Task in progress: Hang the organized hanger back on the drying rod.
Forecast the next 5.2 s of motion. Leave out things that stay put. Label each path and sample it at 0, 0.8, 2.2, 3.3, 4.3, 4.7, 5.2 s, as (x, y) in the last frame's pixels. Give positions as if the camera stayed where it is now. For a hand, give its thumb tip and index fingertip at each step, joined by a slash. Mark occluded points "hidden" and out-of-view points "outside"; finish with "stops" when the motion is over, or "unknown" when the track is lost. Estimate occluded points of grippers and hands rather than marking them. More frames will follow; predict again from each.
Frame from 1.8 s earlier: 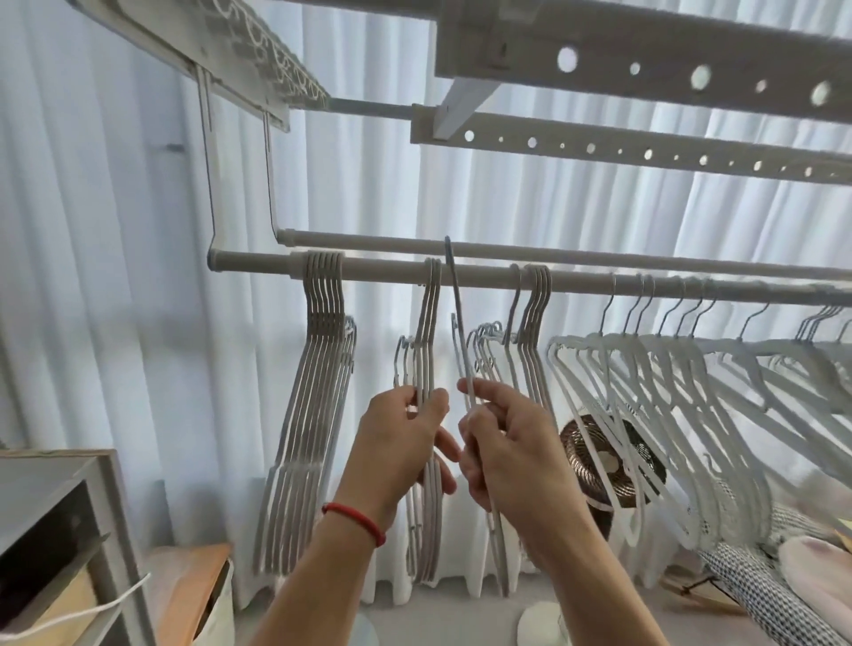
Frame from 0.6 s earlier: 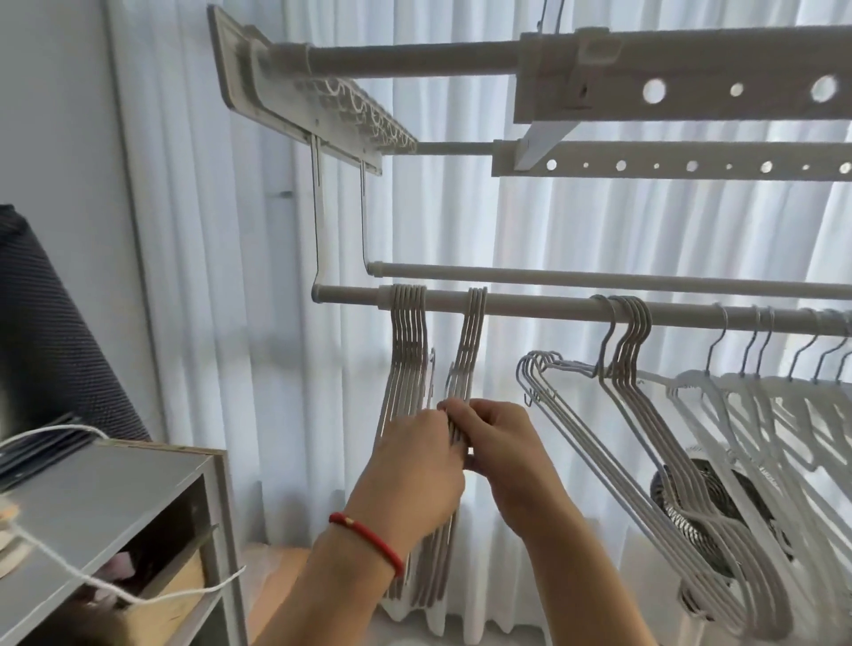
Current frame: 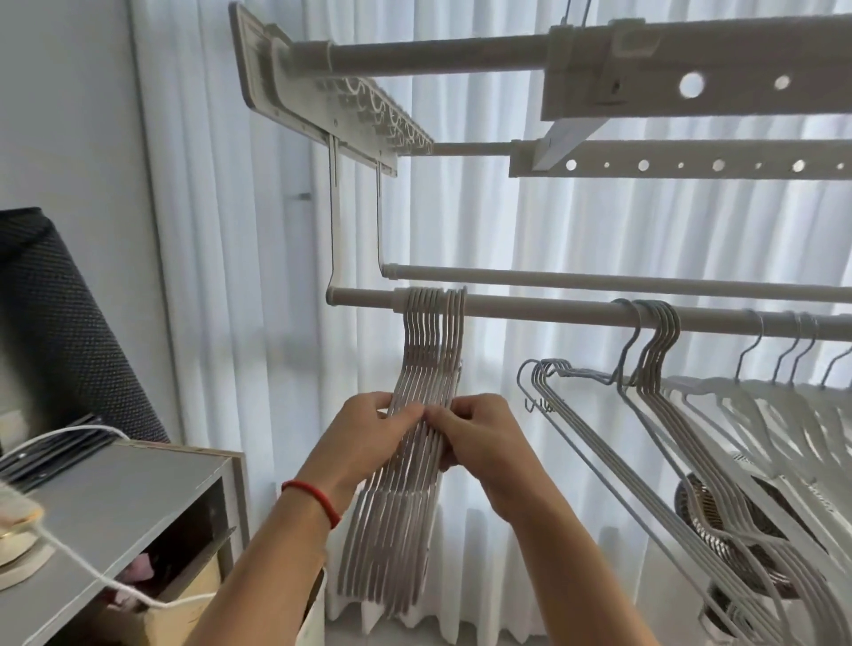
small bunch of metal hangers: (426, 459) (451, 466) hidden hidden hidden hidden hidden
large bunch of metal hangers: (399, 466) (428, 465) (409, 458) (432, 459) (432, 460) (433, 446) (433, 446)
small bunch of metal hangers: (686, 480) (686, 480) (603, 467) (481, 460) (475, 465) hidden hidden
left hand: (421, 398)/(423, 411) (461, 432)/(448, 422) (594, 452)/(615, 438) (438, 398)/(409, 385) (432, 419)/(394, 376) (615, 439)/(621, 392) outside/(807, 445)
right hand: (427, 408)/(434, 440) (457, 405)/(459, 445) (596, 429)/(585, 444) (471, 419)/(478, 436) (473, 409)/(470, 437) (613, 427)/(601, 428) outside

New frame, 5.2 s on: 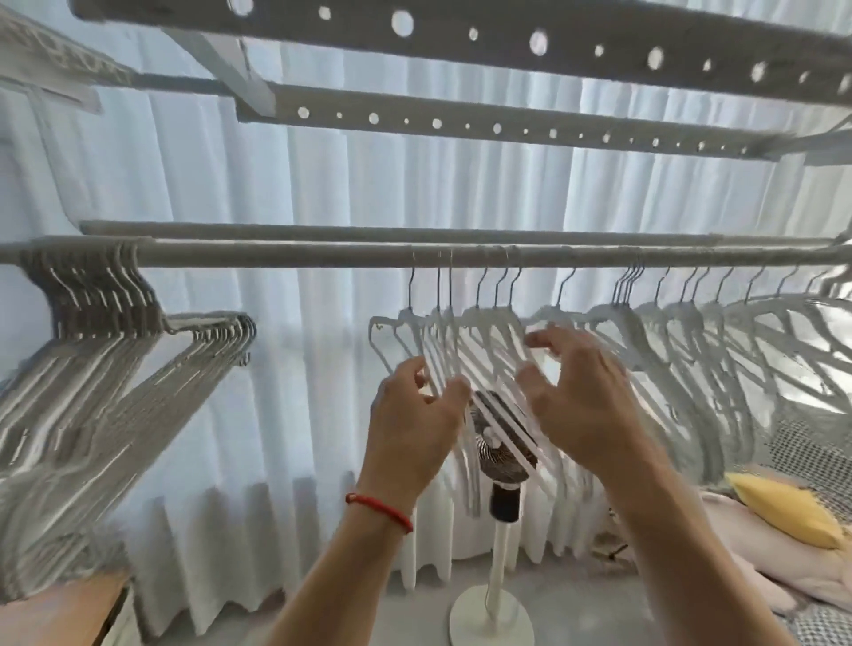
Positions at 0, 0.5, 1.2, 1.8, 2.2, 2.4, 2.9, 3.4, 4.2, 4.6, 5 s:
large bunch of metal hangers: (93, 406) (93, 406) (93, 406) (93, 406) (93, 406) (93, 406) (93, 406) (93, 406) (71, 411) (41, 425) (49, 434)
bunch of white plastic hangers: (466, 386) (468, 386) (411, 396) (417, 392) (357, 398) (296, 401) (172, 401) (190, 402) (168, 410) (143, 405) (159, 409)
left hand: (463, 375)/(425, 354) (465, 386)/(437, 376) (410, 372)/(389, 375) (430, 384)/(435, 412) (373, 393)/(385, 416) (308, 396)/(322, 417) (169, 406)/(185, 426) (119, 395)/(94, 429) (28, 371)/(32, 347) (76, 293)/(70, 248) (164, 277)/(185, 219)
right hand: (519, 362)/(525, 332) (509, 372)/(497, 401) (418, 367)/(399, 396) (426, 333)/(434, 352) (363, 342)/(354, 354) (301, 349)/(293, 365) (174, 352)/(180, 375) (170, 343)/(168, 363) (168, 335)/(201, 372) (175, 284)/(190, 272) (159, 256)/(186, 224)

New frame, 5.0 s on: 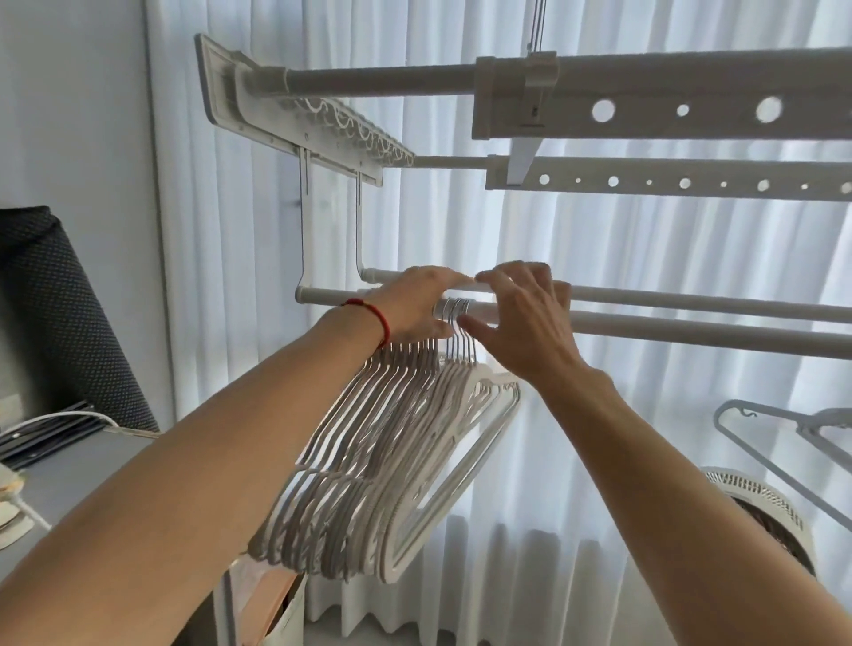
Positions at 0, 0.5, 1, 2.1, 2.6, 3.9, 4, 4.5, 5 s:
large bunch of metal hangers: (353, 446) (357, 448) (387, 450) (373, 449) (377, 448) (375, 434) stops
bunch of white plastic hangers: (439, 446) (452, 452) (464, 454) (449, 452) (453, 452) (455, 439) stops
left hand: (453, 330)/(472, 281) (466, 332)/(470, 296) (459, 332)/(452, 295) (465, 333)/(462, 294) (471, 333)/(467, 297) (347, 331)/(360, 318) (355, 352)/(366, 340) (473, 592)/(485, 539) outside
right hand: (460, 315)/(478, 287) (458, 310)/(463, 293) (459, 310)/(458, 303) (459, 322)/(463, 302) (469, 323)/(467, 307) (488, 356)/(481, 338) (478, 375)/(472, 357) (608, 573)/(528, 532) outside

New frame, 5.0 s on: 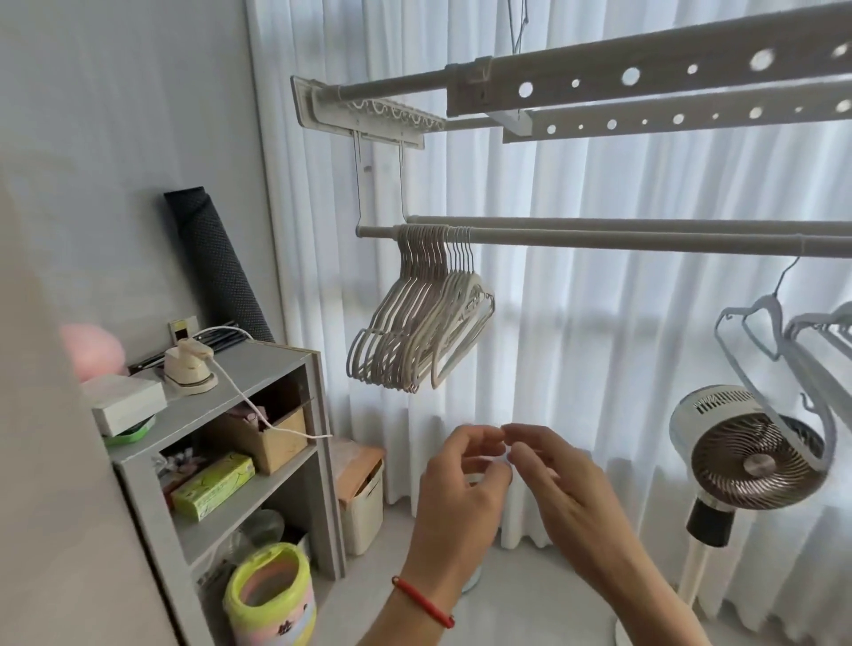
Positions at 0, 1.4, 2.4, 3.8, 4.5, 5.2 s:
bunch of white plastic hangers: (455, 320) (455, 320) (455, 320) (455, 320) (455, 320) (438, 301)
second bunch of white plastic hangers: (792, 366) (792, 366) (808, 392) (503, 349) (508, 339) (493, 345)
left hand: (501, 461)/(508, 440) outside/(799, 383) outside (507, 327)/(521, 339) (464, 313)/(471, 314) (454, 318)/(456, 319)
right hand: (516, 446)/(497, 433) outside outside (507, 319)/(495, 335) (468, 317)/(473, 331) (457, 325)/(469, 337)

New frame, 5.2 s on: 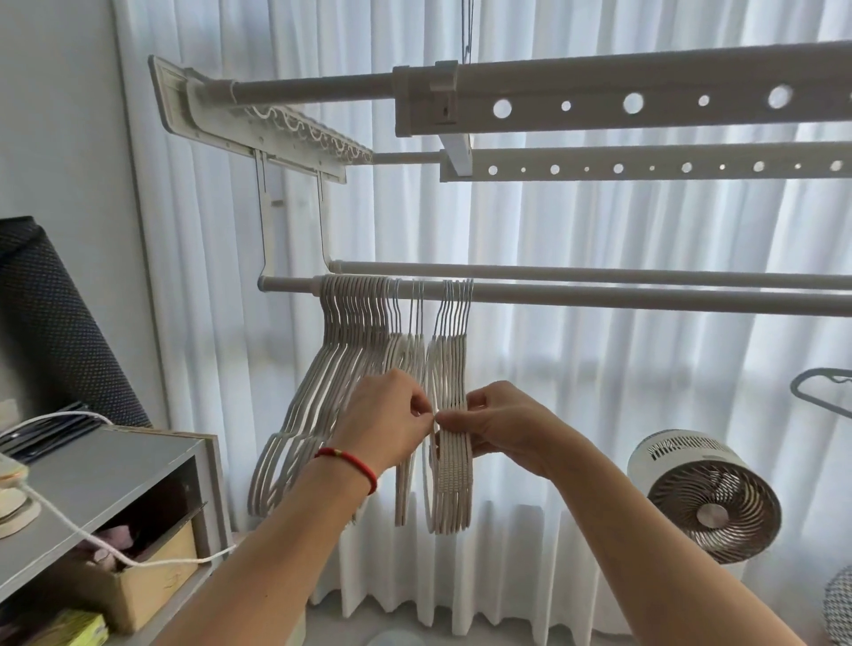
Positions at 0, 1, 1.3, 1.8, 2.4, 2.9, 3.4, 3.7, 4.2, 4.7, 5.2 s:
bunch of white plastic hangers: (399, 380) (410, 431) (412, 430) (395, 429) (408, 418) (393, 418) (375, 416) (371, 418) (384, 410) (363, 416) (386, 418)
second bunch of white plastic hangers: (450, 413) (488, 425) (485, 423) (465, 418) (455, 409) (443, 410) (432, 408) (430, 406) (430, 403) (419, 410) (434, 414)
left hand: (432, 408)/(433, 409) (470, 318)/(466, 273) (463, 313)/(459, 279) (446, 313)/(444, 276) (458, 304)/(455, 277) (438, 314)/(454, 270) (408, 310)/(426, 261) (406, 310)/(417, 288) (416, 312)/(420, 291) (402, 317)/(416, 277) (413, 319)/(420, 271)
right hand: (437, 419)/(450, 431) (469, 304)/(475, 286) (460, 299)/(466, 273) (443, 303)/(451, 271) (452, 307)/(458, 280) (435, 307)/(442, 282) (435, 310)/(439, 275) (434, 305)/(446, 294) (418, 303)/(435, 300) (413, 301)/(418, 285) (411, 307)/(419, 270)

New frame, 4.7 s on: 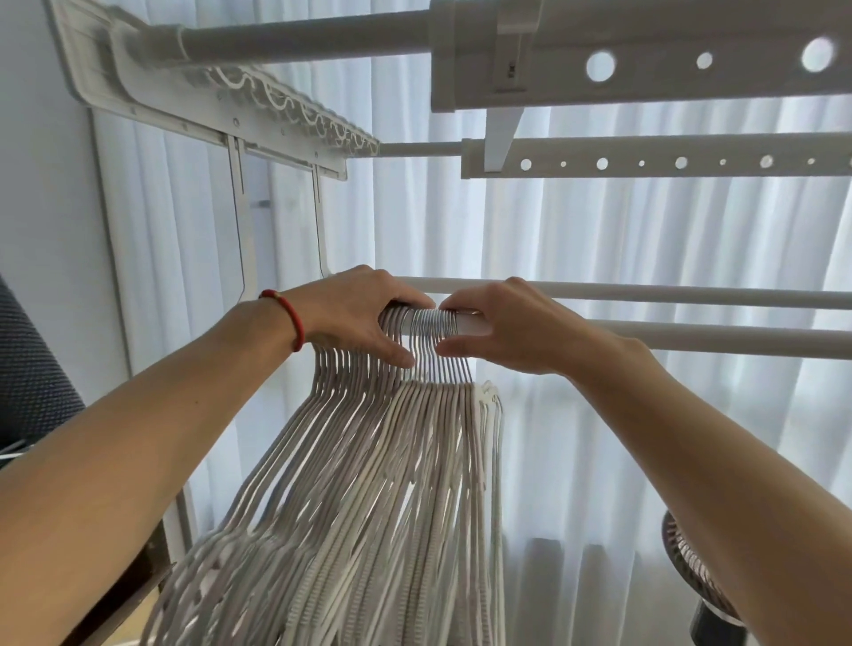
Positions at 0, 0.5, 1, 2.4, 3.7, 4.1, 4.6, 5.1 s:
large bunch of metal hangers: (286, 493) (318, 498) (335, 497) (335, 499) (337, 481) (348, 491) (346, 482) (346, 482)
bunch of white plastic hangers: (366, 499) (398, 506) (419, 504) (421, 502) (429, 490) (437, 490) (411, 512) (411, 512)
second bunch of white plastic hangers: (446, 499) (468, 505) (503, 503) (493, 502) (502, 486) (505, 488) (487, 516) (487, 516)
left hand: (418, 363)/(435, 305) (434, 366)/(441, 297) (442, 350)/(439, 307) (469, 335)/(469, 302) (357, 356)/(372, 295) (354, 359)/(360, 311) (425, 342)/(426, 302) outside
right hand: (435, 342)/(439, 316) (434, 352)/(441, 297) (435, 342)/(443, 306) (461, 350)/(473, 308) (444, 345)/(455, 285) (373, 354)/(393, 318) (498, 358)/(506, 314) outside

